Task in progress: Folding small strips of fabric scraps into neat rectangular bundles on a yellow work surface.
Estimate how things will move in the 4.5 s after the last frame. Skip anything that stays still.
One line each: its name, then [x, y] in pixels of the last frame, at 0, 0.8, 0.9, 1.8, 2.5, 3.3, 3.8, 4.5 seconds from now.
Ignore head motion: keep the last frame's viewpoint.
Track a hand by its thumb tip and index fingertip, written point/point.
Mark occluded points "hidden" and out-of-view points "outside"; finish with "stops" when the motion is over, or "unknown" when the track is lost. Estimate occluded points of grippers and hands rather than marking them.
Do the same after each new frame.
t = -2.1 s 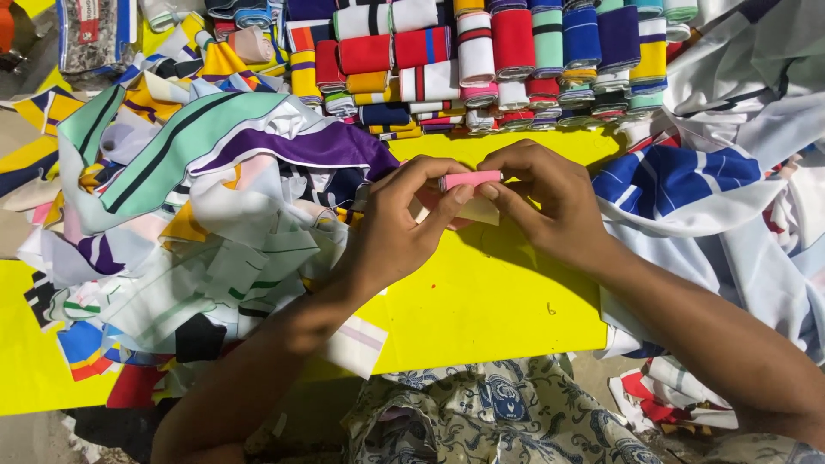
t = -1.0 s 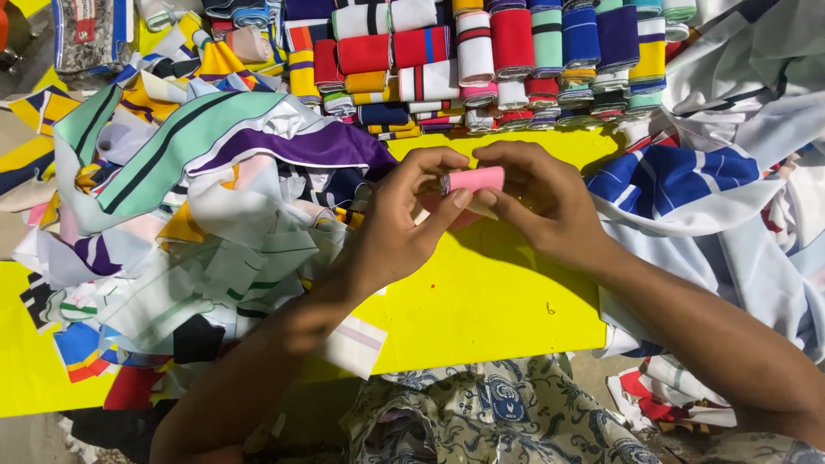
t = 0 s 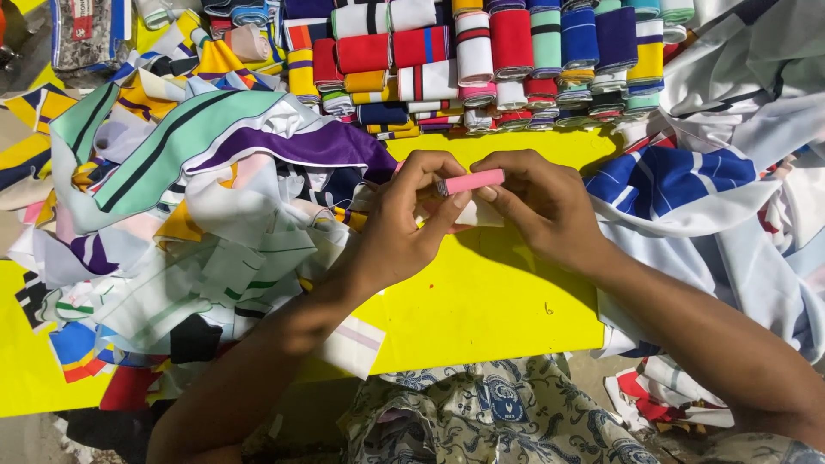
pink and white fabric strip: [472, 182] [463, 193] [472, 180] [524, 138] [562, 97] [469, 185] stops
left hand: [469, 203]/[463, 174] [477, 212]/[460, 139] [465, 201]/[453, 148] [471, 207]/[474, 186] [521, 301]/[513, 289] [464, 201]/[460, 173] [428, 184]/[449, 151] [465, 200]/[469, 174]
right hand: [490, 191]/[479, 165] [478, 202]/[468, 169] [486, 193]/[482, 156] [541, 147]/[543, 122] [584, 101]/[581, 86] [491, 190]/[479, 165] [493, 188]/[484, 166] [484, 195]/[480, 166]

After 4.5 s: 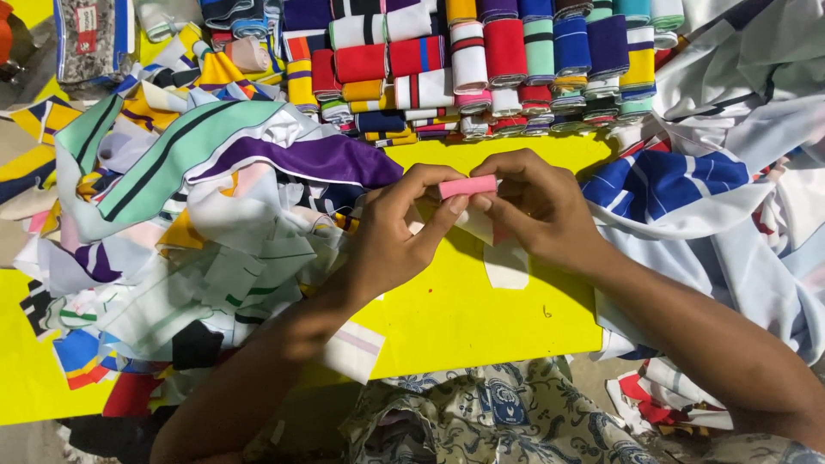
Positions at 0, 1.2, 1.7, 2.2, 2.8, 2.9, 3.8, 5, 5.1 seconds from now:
pink and white fabric strip: [467, 188] [465, 188] [464, 186] [461, 182] [458, 181] [463, 170] [442, 172] stops
left hand: [459, 205]/[463, 180] [459, 207]/[460, 186] [459, 212]/[451, 159] [454, 204]/[449, 174] [440, 194]/[440, 169] [438, 192]/[437, 150] [436, 187]/[437, 165] [437, 191]/[430, 151] [436, 188]/[431, 157]
right hand: [479, 199]/[474, 171] [478, 195]/[470, 168] [482, 194]/[471, 177] [482, 189]/[473, 163] [490, 186]/[472, 163] [494, 181]/[481, 155] [459, 185]/[453, 162] [464, 187]/[449, 168] [463, 186]/[449, 145]

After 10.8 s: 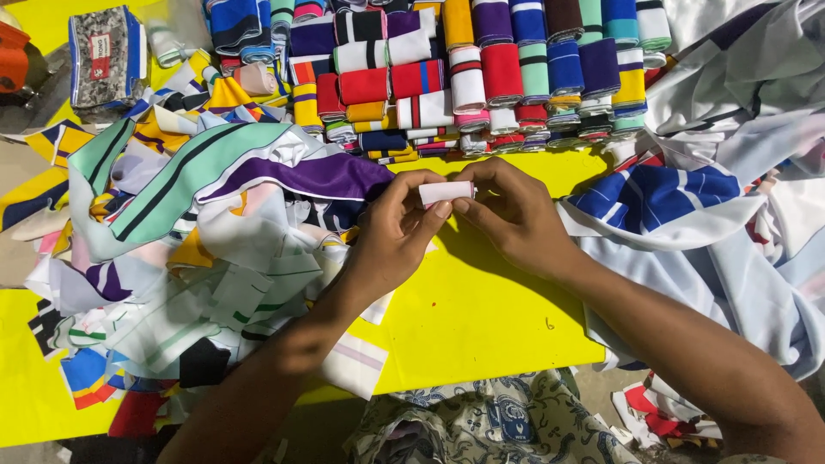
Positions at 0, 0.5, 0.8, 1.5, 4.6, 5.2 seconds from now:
pink and white fabric strip: [446, 193] [450, 192] [450, 191] [450, 190] hidden [596, 19]
purple fabric strip with white edge: [303, 177] [303, 177] [303, 177] [303, 177] [303, 177] [342, 196]
left hand: [448, 209]/[443, 185] [447, 207]/[443, 186] [449, 209]/[443, 186] [448, 209]/[444, 188] [507, 87]/[509, 87] [346, 229]/[327, 190]
right hand: [462, 208]/[456, 183] [463, 205]/[457, 184] [462, 204]/[456, 183] [464, 204]/[458, 183] [597, 62]/[578, 81] [385, 222]/[389, 212]

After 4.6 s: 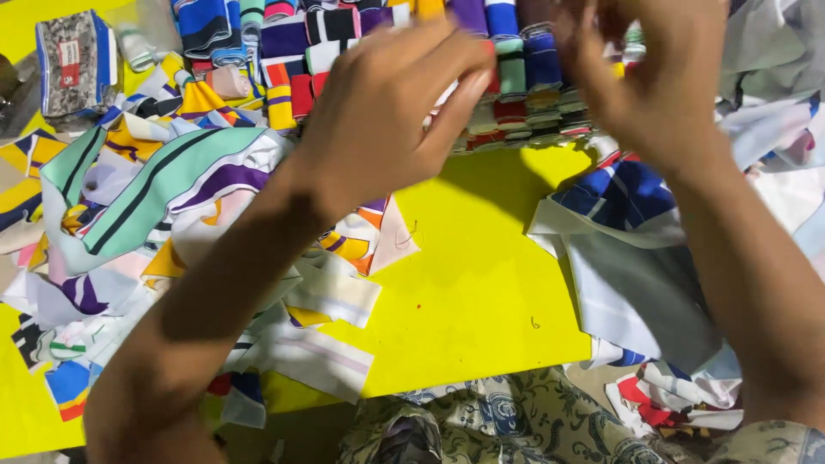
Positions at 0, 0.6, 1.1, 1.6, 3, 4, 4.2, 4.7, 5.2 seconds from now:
purple fabric strip with white edge: [226, 182] [309, 196] [375, 226] [465, 186] [489, 170] stops
orange and cream fabric strip: [387, 237] [387, 237] [387, 257] [486, 223] [508, 221] [468, 243] [462, 236] [485, 216] [464, 241]
left hand: [476, 80]/[477, 81] [324, 229]/[301, 191] [368, 214]/[357, 210] [366, 201]/[363, 194] [439, 231]/[417, 237] [465, 256]/[462, 248] [424, 259]/[425, 237] [402, 264]/[366, 259] [425, 263]/[421, 252]
right hand: [571, 52]/[552, 71] [365, 220]/[368, 210] [444, 267]/[446, 256] [583, 163]/[584, 149] [594, 206]/[570, 233] [489, 249]/[475, 231] [515, 235]/[508, 232] [600, 210]/[586, 215] [537, 236]/[521, 235]

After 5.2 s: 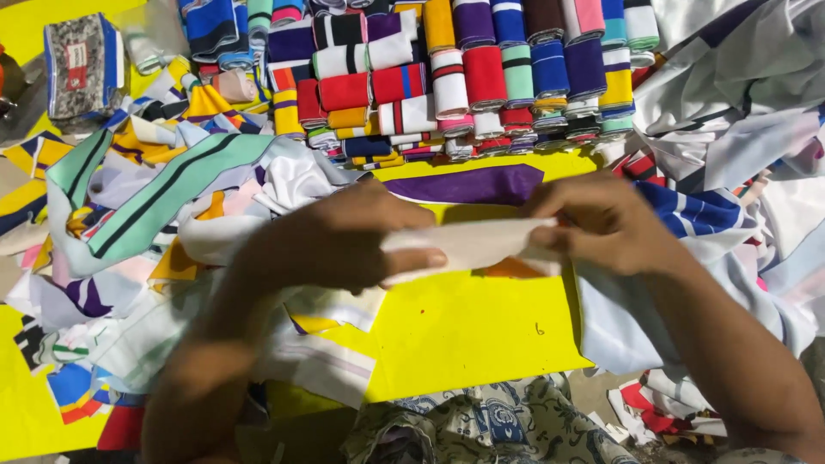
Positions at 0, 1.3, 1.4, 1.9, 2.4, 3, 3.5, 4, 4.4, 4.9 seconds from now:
orange and cream fabric strip: [474, 245] [488, 208] [487, 209] [493, 206] [498, 198] [501, 191] [504, 191] [497, 198] [500, 186] [497, 201]
left hand: [434, 266]/[430, 255] [481, 206]/[475, 193] [483, 209]/[481, 196] [470, 191]/[493, 192] [494, 207]/[497, 176] [487, 201]/[497, 183] [478, 191]/[503, 183] [479, 200]/[495, 191] [486, 197]/[497, 169] [467, 193]/[490, 187]
right hand: [547, 240]/[530, 239] [501, 215]/[493, 194] [505, 208]/[497, 188] [537, 190]/[516, 179] [515, 197]/[506, 178] [514, 197]/[512, 178] [526, 192]/[517, 176] [540, 200]/[516, 185] [514, 192]/[510, 173] [524, 200]/[514, 185]

